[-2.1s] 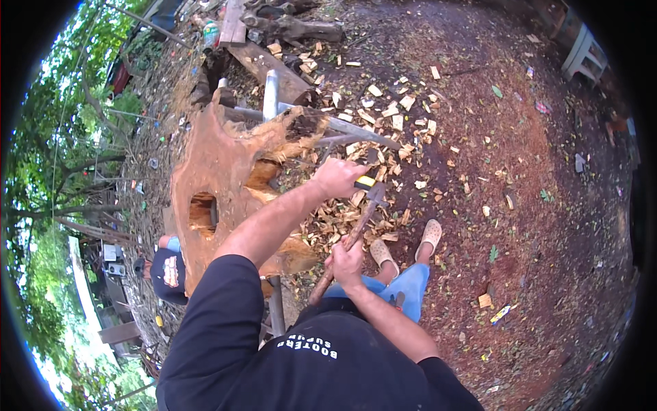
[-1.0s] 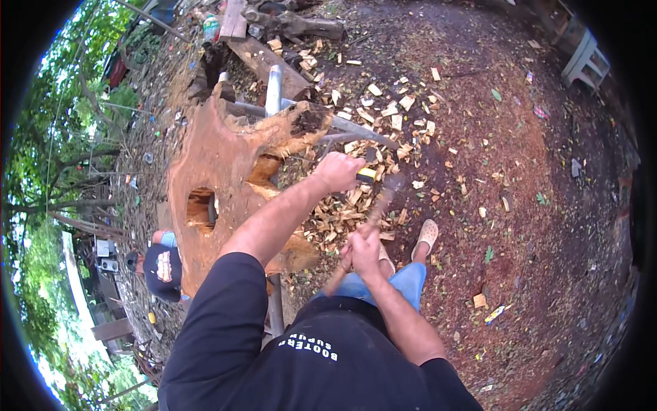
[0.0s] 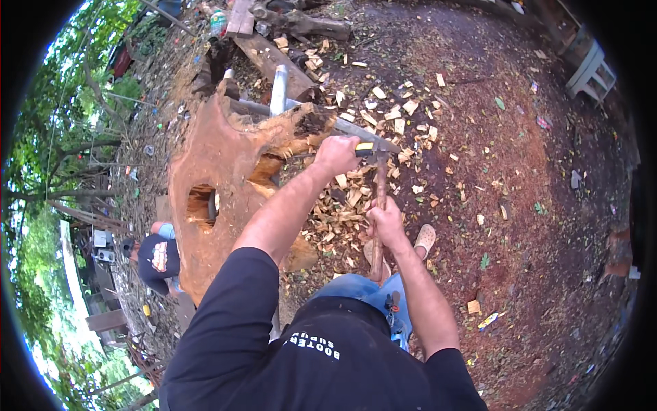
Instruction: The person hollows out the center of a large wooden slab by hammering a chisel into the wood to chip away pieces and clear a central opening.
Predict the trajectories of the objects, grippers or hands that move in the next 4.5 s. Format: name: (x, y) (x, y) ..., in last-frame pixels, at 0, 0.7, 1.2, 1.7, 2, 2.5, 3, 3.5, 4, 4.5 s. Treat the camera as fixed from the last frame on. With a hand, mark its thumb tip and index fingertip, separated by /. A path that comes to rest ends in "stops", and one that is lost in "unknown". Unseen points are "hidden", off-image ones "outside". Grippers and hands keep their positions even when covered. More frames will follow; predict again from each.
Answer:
chisel with yellow and black handle: (328, 153) (322, 193) (323, 188) (315, 176) (307, 181) (292, 185) (281, 188) (269, 179) (268, 180) (286, 181)
claw hammer with wooden handle: (381, 209) (409, 255) (428, 264) (447, 255) (434, 246) (411, 242) (343, 225) (310, 221) (302, 231) (437, 248)
left hand: (359, 152)/(355, 144) (340, 213)/(346, 204) (350, 195)/(351, 186) (326, 182)/(330, 168) (317, 184)/(320, 172) (307, 187)/(304, 176) (300, 185)/(293, 175) (281, 174)/(277, 162) (281, 177)/(280, 162) (307, 182)/(308, 168)
right hand: (373, 206)/(373, 201) (402, 243)/(402, 244) (421, 259)/(420, 257) (439, 255)/(439, 249) (426, 254)/(427, 246) (405, 257)/(405, 244) (346, 252)/(350, 236) (314, 245)/(323, 233) (316, 253)/(322, 235) (423, 252)/(427, 247)

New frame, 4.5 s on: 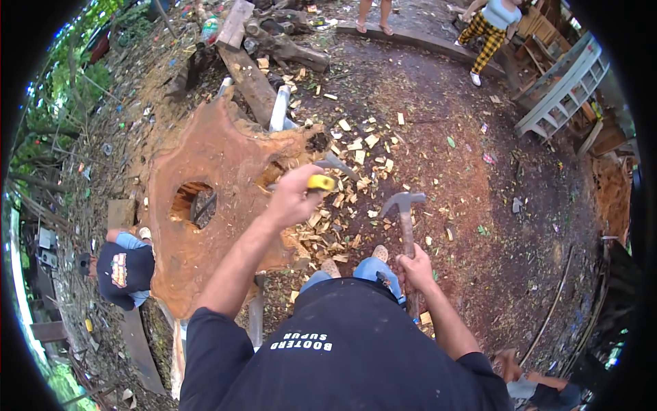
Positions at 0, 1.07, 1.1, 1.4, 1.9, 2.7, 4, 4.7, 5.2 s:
chisel with yellow and black handle: (302, 184) (340, 173) (340, 173) (345, 170) (343, 168) (340, 160) (343, 177) (331, 168) (331, 166)
claw hammer with wooden handle: (410, 249) (433, 263) (432, 264) (432, 269) (395, 245) (389, 218) (407, 247) (378, 240) (386, 244)
left hand: (320, 187)/(324, 175) (369, 194)/(367, 183) (370, 192)/(367, 181) (374, 187)/(371, 176) (371, 182)/(370, 172) (367, 161)/(367, 159) (369, 188)/(369, 182) (361, 179)/(360, 170) (362, 176)/(360, 167)
right hand: (399, 253)/(401, 249) (427, 259)/(426, 253) (425, 260)/(425, 253) (431, 261)/(430, 252) (393, 234)/(395, 230) (383, 213)/(383, 210) (404, 238)/(410, 236) (375, 231)/(380, 227) (379, 233)/(383, 232)

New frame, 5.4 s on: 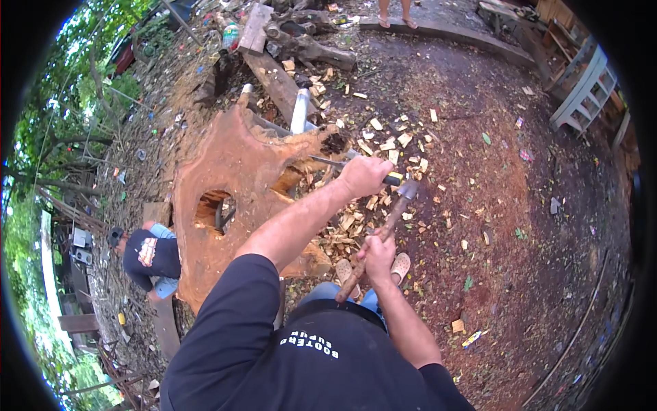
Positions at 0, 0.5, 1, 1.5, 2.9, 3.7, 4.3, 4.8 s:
claw hammer with wooden handle: (379, 240) (399, 239) (413, 246) (412, 235) (391, 241) (388, 237) (419, 247) (427, 253)
left hand: (386, 177)/(383, 168) (383, 173)/(381, 164) (381, 169)/(375, 165) (381, 168)/(375, 161) (392, 181)/(394, 174) (387, 177)/(387, 168) (381, 179)/(379, 172) (378, 188)/(376, 180)
right hand: (372, 236)/(375, 230) (392, 233)/(396, 228) (412, 234)/(418, 231) (401, 225)/(405, 221) (384, 237)/(389, 233) (380, 234)/(384, 229) (416, 234)/(420, 231) (427, 240)/(432, 236)

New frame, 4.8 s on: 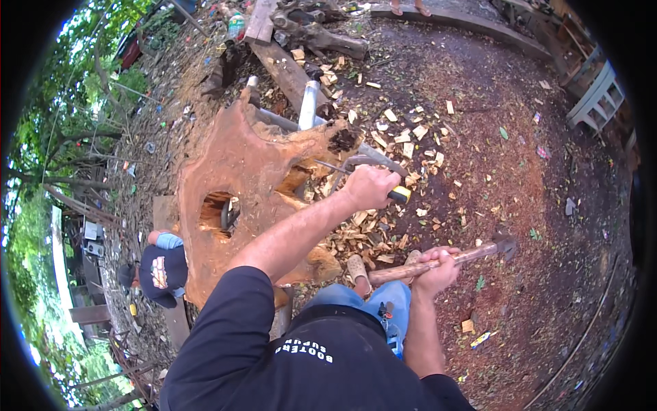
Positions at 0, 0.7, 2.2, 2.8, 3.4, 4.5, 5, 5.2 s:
chisel with yellow and black handle: (360, 179) (355, 177) (379, 191) (372, 178) (368, 173) (366, 170) (367, 167) (360, 165)
claw hammer with wooden handle: (441, 262) (389, 252) (416, 271) (407, 265) (388, 251) (434, 255) (408, 243) (413, 240)
left hand: (392, 190)/(390, 181) (385, 187)/(384, 179) (409, 198)/(410, 190) (399, 190)/(402, 181) (400, 188)/(400, 180) (398, 179)/(395, 171) (400, 174)/(396, 164) (393, 171)/(389, 161)
right hand: (443, 248)/(448, 244) (379, 247)/(385, 241) (409, 265)/(412, 261) (398, 255)/(402, 251) (384, 249)/(388, 243) (430, 243)/(435, 241) (403, 232)/(408, 227) (405, 233)/(408, 228)

